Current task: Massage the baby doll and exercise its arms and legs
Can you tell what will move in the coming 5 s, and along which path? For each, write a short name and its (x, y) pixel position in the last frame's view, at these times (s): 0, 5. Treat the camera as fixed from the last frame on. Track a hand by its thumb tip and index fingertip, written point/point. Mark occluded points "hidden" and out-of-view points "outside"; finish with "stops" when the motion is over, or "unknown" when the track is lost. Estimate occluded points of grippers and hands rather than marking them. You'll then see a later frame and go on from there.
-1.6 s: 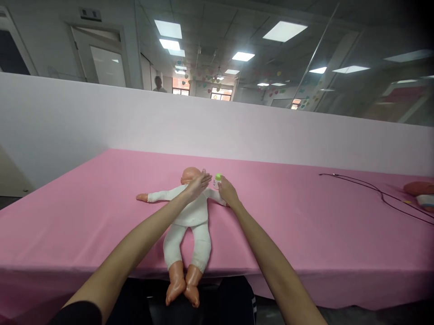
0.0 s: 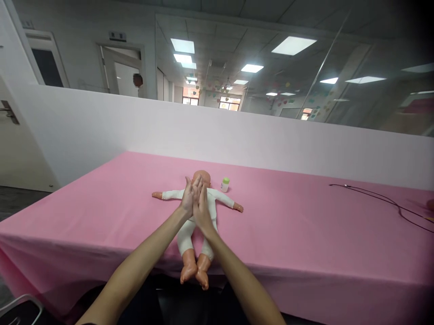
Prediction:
left hand: (188, 179)/(204, 175) (196, 203)/(196, 204)
right hand: (194, 193)/(204, 178) (203, 203)/(202, 202)

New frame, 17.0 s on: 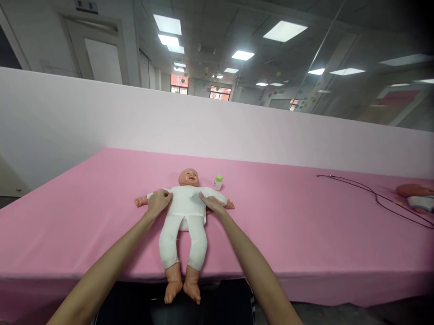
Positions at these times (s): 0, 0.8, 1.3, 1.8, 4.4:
left hand: (173, 193)/(173, 199) (211, 177)/(214, 182) (206, 174)/(215, 176) (197, 174)/(209, 174) (188, 166)/(201, 168)
right hand: (199, 193)/(202, 203) (220, 181)/(216, 178) (222, 186)/(216, 177) (199, 180)/(199, 170) (187, 178)/(186, 171)

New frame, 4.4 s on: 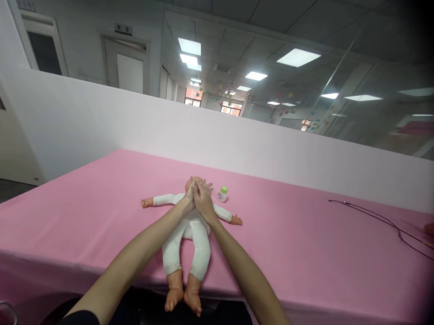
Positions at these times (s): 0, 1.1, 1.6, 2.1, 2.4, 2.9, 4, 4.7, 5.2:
left hand: (196, 174)/(208, 178) (193, 178)/(194, 184) (191, 179)/(190, 189) (192, 180)/(191, 186) (194, 180)/(192, 186) (198, 184)/(195, 175) (196, 191)/(195, 178) (188, 192)/(187, 186) (152, 207)/(148, 206)
right hand: (194, 186)/(193, 179) (200, 182)/(201, 181) (203, 181)/(199, 184) (202, 181)/(200, 183) (201, 181)/(199, 184) (201, 183)/(201, 181) (200, 195)/(201, 180) (205, 198)/(206, 195) (231, 216)/(241, 212)

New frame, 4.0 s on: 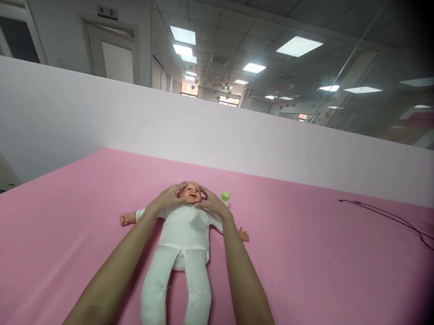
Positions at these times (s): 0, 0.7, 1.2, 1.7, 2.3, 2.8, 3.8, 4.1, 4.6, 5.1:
left hand: (190, 199)/(189, 182) (180, 202)/(180, 192) (135, 222)/(129, 222) (147, 202)/(143, 202) (174, 232)/(180, 229) (146, 200)/(145, 206) (145, 198)/(149, 200) (172, 230)/(179, 225) (147, 200)/(150, 201) (167, 220)/(171, 215)
right hand: (195, 205)/(196, 185) (202, 208)/(203, 203) (234, 228)/(246, 222) (230, 226)/(236, 231) (198, 241)/(192, 238) (233, 209)/(227, 214) (230, 210)/(226, 210) (194, 243)/(192, 231) (226, 212)/(225, 211) (203, 231)/(201, 220)

